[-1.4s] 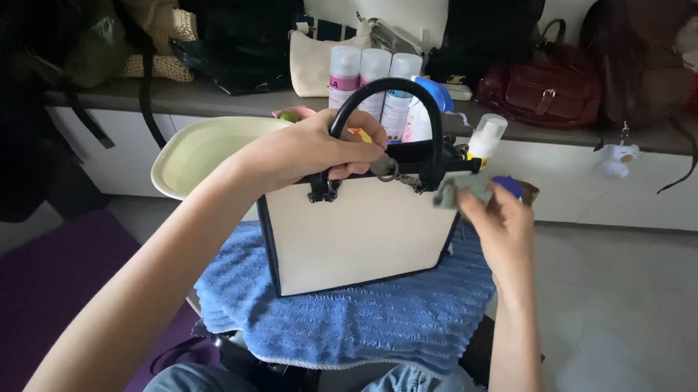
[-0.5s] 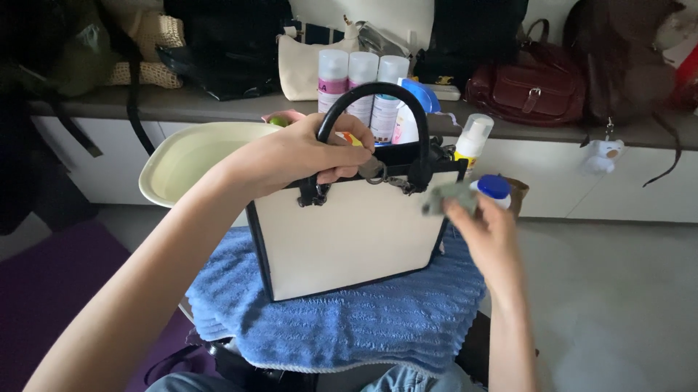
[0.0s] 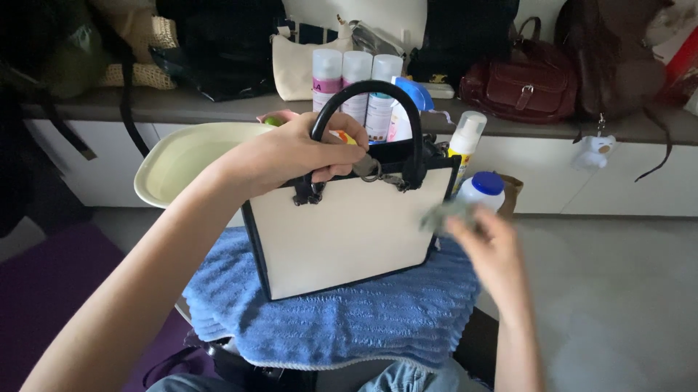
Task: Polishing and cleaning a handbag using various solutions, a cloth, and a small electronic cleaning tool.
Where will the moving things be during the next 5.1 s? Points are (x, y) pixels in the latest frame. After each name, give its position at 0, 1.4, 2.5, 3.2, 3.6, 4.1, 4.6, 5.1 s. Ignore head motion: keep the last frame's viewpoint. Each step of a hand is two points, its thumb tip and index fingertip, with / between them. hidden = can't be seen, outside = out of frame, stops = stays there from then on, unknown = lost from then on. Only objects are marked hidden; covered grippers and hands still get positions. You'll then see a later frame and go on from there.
cream handbag with black trim: (347, 224) (343, 220) (342, 221) (341, 222) (343, 221) (344, 221) (362, 217) (389, 215)
small green-grey cloth: (447, 217) (363, 220) (288, 205) (415, 253) (341, 255) (458, 206) (440, 231) (403, 262)
left hand: (365, 156)/(369, 146) (354, 147)/(358, 152) (346, 153)/(353, 154) (353, 157)/(342, 160) (357, 157)/(345, 157) (369, 153)/(354, 154) (396, 104)/(358, 116) (398, 62)/(393, 71)
right hand: (442, 218)/(446, 214) (350, 235)/(361, 212) (302, 246)/(270, 218) (403, 270)/(405, 256) (328, 274)/(324, 265) (475, 223)/(484, 205) (443, 238)/(472, 207) (398, 264)/(434, 252)

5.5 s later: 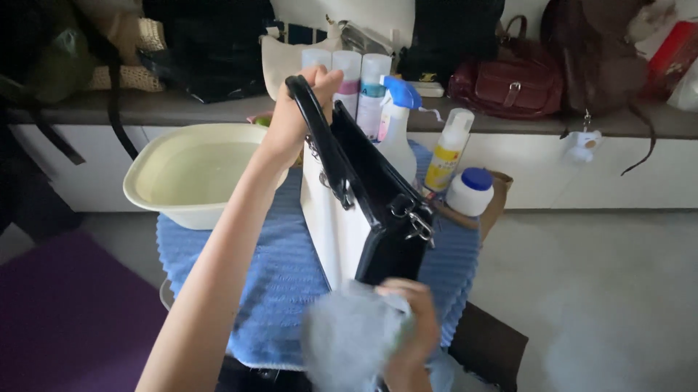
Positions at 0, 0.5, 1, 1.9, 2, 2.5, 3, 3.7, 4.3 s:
small green-grey cloth: (356, 332) (378, 263) (352, 292) (428, 207) (432, 210) (418, 270) (470, 251) (416, 262) (427, 251)
left hand: (340, 72)/(320, 107) (353, 94)/(367, 85) (357, 96)/(367, 84) (354, 93)/(358, 109) (354, 92)/(360, 106) (353, 96)/(335, 116) (362, 90)/(330, 114) (346, 97)/(329, 120) (347, 107)/(332, 122)
right hand: (399, 307)/(382, 293) (393, 246)/(397, 248) (346, 297)/(363, 285) (439, 234)/(442, 214) (433, 236)/(443, 220) (418, 268)/(426, 281) (473, 265)/(479, 258) (420, 250)/(439, 251) (416, 242)/(431, 237)

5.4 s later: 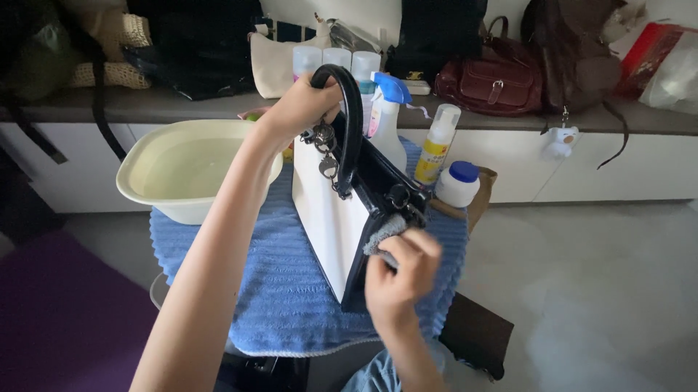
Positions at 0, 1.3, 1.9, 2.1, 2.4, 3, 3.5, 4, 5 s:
cream handbag with black trim: (351, 205) (350, 207) (354, 208) (355, 208) (352, 208) (350, 208) (359, 200) (364, 197) (355, 198)
small green-grey cloth: (385, 236) (348, 256) (345, 315) (369, 261) (364, 245) (355, 214) (341, 269) (326, 183) (364, 189)
left hand: (343, 97)/(326, 115) (350, 91)/(329, 109) (354, 89)/(330, 105) (355, 90)/(327, 103) (354, 87)/(326, 105) (353, 91)/(327, 112) (354, 90)/(327, 107) (363, 92)/(335, 101) (361, 93)/(330, 105)
right hand: (401, 239)/(389, 241) (350, 253)/(370, 265) (344, 319)/(358, 324) (362, 272)/(364, 266) (322, 264)/(328, 214) (364, 205)/(361, 197) (376, 287)/(341, 261) (325, 214)/(319, 178) (385, 210)/(375, 180)

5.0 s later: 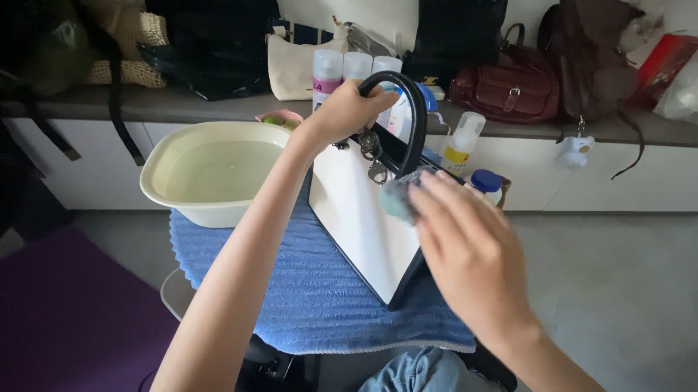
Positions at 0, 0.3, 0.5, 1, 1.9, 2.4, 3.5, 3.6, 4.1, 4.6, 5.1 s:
cream handbag with black trim: (384, 205) (388, 207) (389, 208) (389, 209) (395, 206) (394, 205) (412, 210) (411, 206) (369, 218) (365, 217) (365, 214)
small green-grey cloth: (401, 197) (427, 217) (542, 309) (400, 135) (449, 258) (445, 270) (400, 324) (387, 324) (403, 238) (354, 310) (468, 227)
left hand: (394, 98)/(362, 110) (395, 94)/(364, 113) (394, 88)/(363, 111) (384, 96)/(373, 114) (387, 91)/(367, 113) (383, 95)/(366, 112) (408, 17)/(390, 81) (413, 18)/(392, 89) (338, 71)/(346, 133) (336, 88)/(341, 138) (335, 84)/(343, 142)
right hand: (421, 219)/(414, 189) (425, 242)/(407, 229) (591, 314)/(539, 279) (419, 148)/(403, 122) (444, 267)/(450, 249) (440, 282)/(459, 256) (394, 307)/(413, 322) (376, 310)/(397, 321) (378, 243)/(419, 215) (356, 296)/(366, 315) (455, 234)/(469, 209)

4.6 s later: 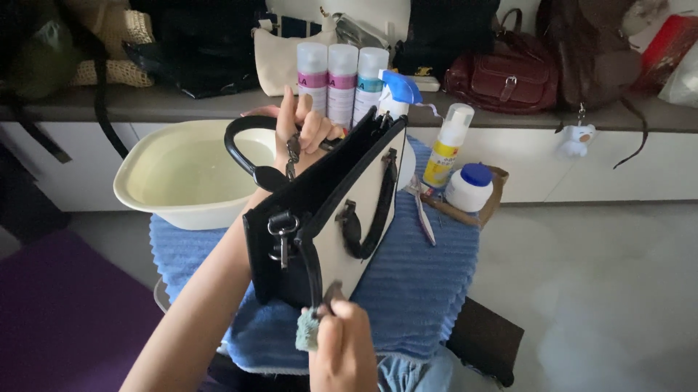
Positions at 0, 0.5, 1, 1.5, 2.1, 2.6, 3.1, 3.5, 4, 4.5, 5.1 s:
cream handbag with black trim: (327, 226) (328, 223) (327, 225) (329, 221) (350, 230) (367, 208) (355, 215) (358, 214) stops
small green-grey cloth: (312, 324) (417, 242) (333, 329) (425, 279) (438, 172) (492, 204) (455, 165) (428, 241) (399, 220) (339, 260) (306, 236)
left hand: (291, 94)/(301, 145) (289, 89)/(302, 149) (295, 115)/(308, 148) (278, 189)/(314, 175) (322, 265)/(265, 200) (316, 161)/(287, 116) (296, 176)/(270, 156) (301, 189)/(275, 159) (305, 191)/(281, 161) (299, 193)/(276, 165) (298, 193)/(276, 163)
right hand: (315, 310)/(325, 329) (405, 249)/(417, 223) (293, 336)/(343, 264) (431, 278)/(417, 264) (419, 163)/(417, 150) (464, 190)/(460, 202) (467, 161)/(467, 154) (426, 247)/(422, 241) (410, 232)/(395, 213) (343, 263)/(348, 245) (302, 235)/(330, 230)

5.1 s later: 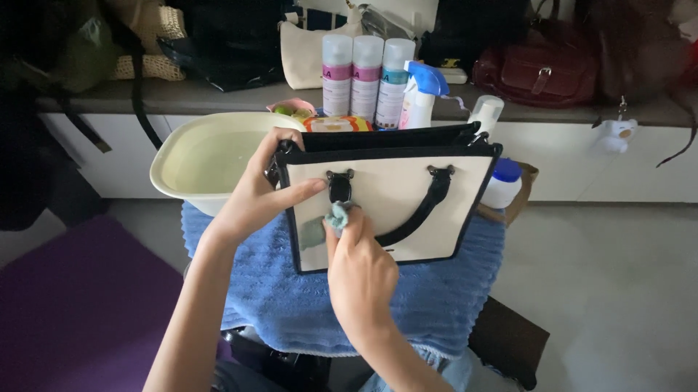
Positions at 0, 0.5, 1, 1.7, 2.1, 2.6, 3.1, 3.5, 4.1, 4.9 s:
small green-grey cloth: (328, 223) (377, 248) (455, 152) (405, 226) (384, 166) (339, 184) (348, 221) (402, 234) (407, 229) (431, 269)
left hand: (322, 180)/(302, 151) (323, 184)/(302, 151) (321, 183)/(303, 149) (327, 188)/(304, 147) (323, 188)/(302, 146) (321, 192)/(301, 143) (316, 195)/(302, 149) (323, 204)/(305, 148) (326, 201)/(305, 147) (337, 219)/(364, 181)
right hand: (324, 222)/(352, 218) (390, 251)/(379, 243) (448, 158)/(476, 160) (384, 247)/(395, 267) (382, 182)/(400, 166) (330, 189)/(355, 177) (344, 226)/(344, 235) (410, 236)/(408, 241) (420, 228)/(411, 232) (421, 280)/(438, 263)

